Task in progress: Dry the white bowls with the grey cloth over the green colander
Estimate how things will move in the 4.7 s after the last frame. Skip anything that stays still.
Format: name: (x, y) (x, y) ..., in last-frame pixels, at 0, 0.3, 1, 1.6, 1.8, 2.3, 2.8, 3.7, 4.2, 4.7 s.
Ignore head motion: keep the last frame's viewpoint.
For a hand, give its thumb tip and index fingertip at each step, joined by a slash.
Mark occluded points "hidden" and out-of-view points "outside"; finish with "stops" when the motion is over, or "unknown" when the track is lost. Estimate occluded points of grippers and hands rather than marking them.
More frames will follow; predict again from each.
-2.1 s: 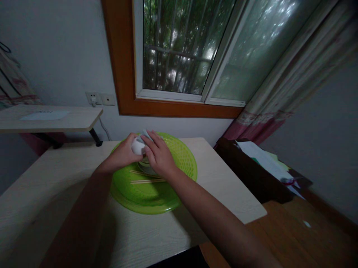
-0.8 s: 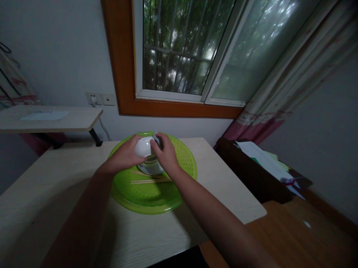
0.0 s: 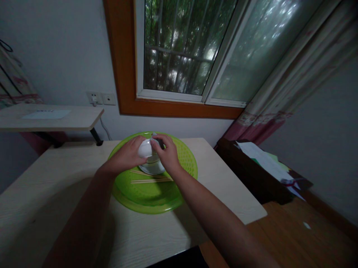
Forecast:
right hand: (152, 141)/(152, 138) (154, 140)/(153, 138) (155, 140)/(154, 139) (156, 141)/(156, 140) (155, 141)/(155, 142) (154, 142)/(154, 143) stops

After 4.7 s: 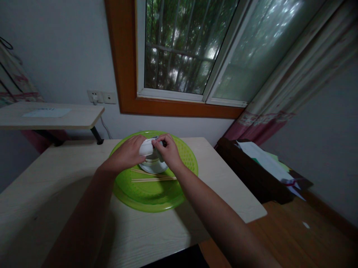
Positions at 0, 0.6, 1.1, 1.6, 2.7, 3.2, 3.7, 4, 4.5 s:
white bowl with red and black print: (147, 148) (147, 148) (148, 147) (147, 148) (138, 143) (140, 138) (134, 138) (137, 138) (141, 138)
grey cloth: (160, 141) (160, 141) (160, 141) (159, 144) (154, 136) (155, 142) (145, 133) (153, 138) (158, 141)
left hand: (144, 155)/(148, 145) (144, 155)/(148, 146) (145, 155)/(148, 144) (145, 155)/(148, 145) (145, 151)/(142, 138) (143, 145)/(134, 132) (142, 145)/(135, 135) (140, 143)/(131, 131) (139, 143)/(131, 131)
right hand: (154, 141)/(157, 144) (154, 141)/(157, 144) (154, 140)/(156, 142) (154, 141)/(151, 141) (145, 149)/(137, 139) (155, 141)/(152, 130) (143, 153)/(134, 141) (150, 144)/(148, 131) (146, 145)/(155, 129)

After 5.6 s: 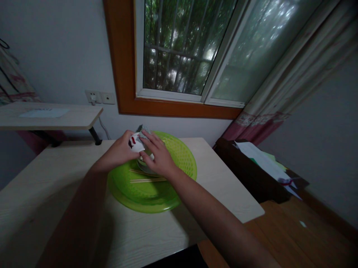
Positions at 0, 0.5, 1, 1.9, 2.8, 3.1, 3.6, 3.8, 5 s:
white bowl with red and black print: (136, 143) (136, 136) (136, 139) (140, 143) (137, 135) (141, 137) (141, 146) (140, 145) (139, 139)
grey cloth: (142, 132) (153, 138) (154, 130) (151, 135) (154, 138) (159, 139) (156, 142) (155, 141) (149, 135)
left hand: (142, 152)/(137, 139) (140, 142)/(128, 132) (142, 148)/(134, 138) (145, 151)/(138, 140) (137, 138)/(129, 129) (141, 140)/(132, 132) (140, 148)/(139, 136) (140, 148)/(137, 137) (144, 147)/(137, 133)
right hand: (141, 154)/(138, 139) (152, 142)/(151, 131) (143, 151)/(138, 136) (148, 147)/(145, 133) (147, 144)/(152, 130) (150, 142)/(156, 130) (146, 147)/(150, 131) (146, 148)/(149, 131) (149, 146)/(146, 131)

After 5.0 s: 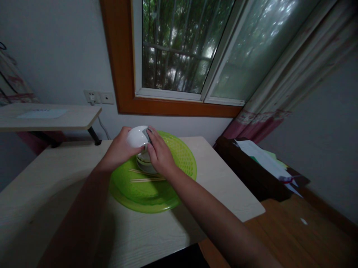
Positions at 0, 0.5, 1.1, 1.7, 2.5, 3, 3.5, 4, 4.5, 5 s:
grey cloth: (148, 135) (146, 134) (154, 135) (144, 134) (156, 140) (157, 138) (147, 134) (148, 134) (145, 135) (153, 135)
left hand: (144, 146)/(135, 133) (143, 145)/(134, 132) (144, 145)/(132, 131) (144, 146)/(135, 133) (139, 140)/(128, 129) (140, 147)/(133, 129) (139, 150)/(132, 134) (140, 150)/(138, 135) (141, 151)/(138, 136) (139, 145)/(128, 129)
right hand: (148, 146)/(145, 131) (147, 145)/(144, 129) (153, 142)/(153, 127) (145, 149)/(140, 133) (147, 143)/(154, 126) (148, 144)/(154, 128) (146, 148)/(145, 130) (147, 145)/(145, 129) (146, 147)/(143, 130) (149, 144)/(152, 127)

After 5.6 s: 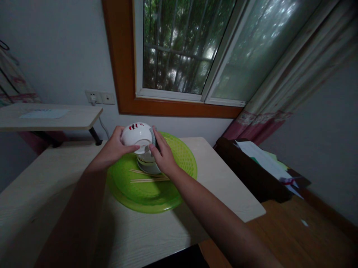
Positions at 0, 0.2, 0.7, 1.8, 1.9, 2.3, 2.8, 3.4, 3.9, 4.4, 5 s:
white bowl with red and black print: (138, 137) (136, 141) (132, 137) (142, 145) (141, 145) (140, 140) (139, 143) (133, 135) (137, 140) (138, 140) (134, 138)
grey cloth: (153, 137) (146, 137) (140, 139) (157, 138) (156, 138) (154, 136) (144, 136) (144, 139) (145, 149) (145, 150) (144, 146)
left hand: (140, 146)/(130, 132) (141, 150)/(134, 136) (138, 145)/(131, 133) (135, 137)/(141, 134) (133, 137)/(140, 134) (134, 141)/(139, 135) (140, 144)/(143, 138) (130, 135)/(134, 128) (134, 138)/(138, 132) (133, 139)/(137, 132) (128, 135)/(131, 129)
right hand: (149, 146)/(152, 127) (145, 150)/(144, 131) (142, 155)/(135, 136) (151, 142)/(156, 129) (149, 143)/(154, 129) (149, 144)/(152, 128) (145, 148)/(139, 133) (140, 154)/(134, 138) (152, 144)/(148, 131) (148, 146)/(146, 142) (148, 146)/(144, 139)

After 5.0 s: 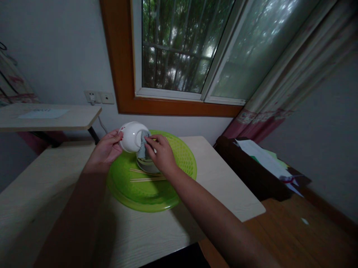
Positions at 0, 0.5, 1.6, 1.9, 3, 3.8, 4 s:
grey cloth: (143, 145) (140, 143) (139, 144) (139, 147) (145, 144) (136, 145) (136, 146)
left hand: (126, 134)/(130, 128) (125, 135)/(129, 129) (126, 135)/(129, 130) (123, 133)/(126, 128) (129, 136)/(132, 131) (133, 140)/(136, 135) (133, 140)/(135, 135)
right hand: (147, 145)/(143, 138) (144, 146)/(144, 134) (141, 149)/(141, 135) (144, 147)/(142, 140) (151, 142)/(150, 134) (140, 151)/(134, 139) (140, 150)/(133, 139)

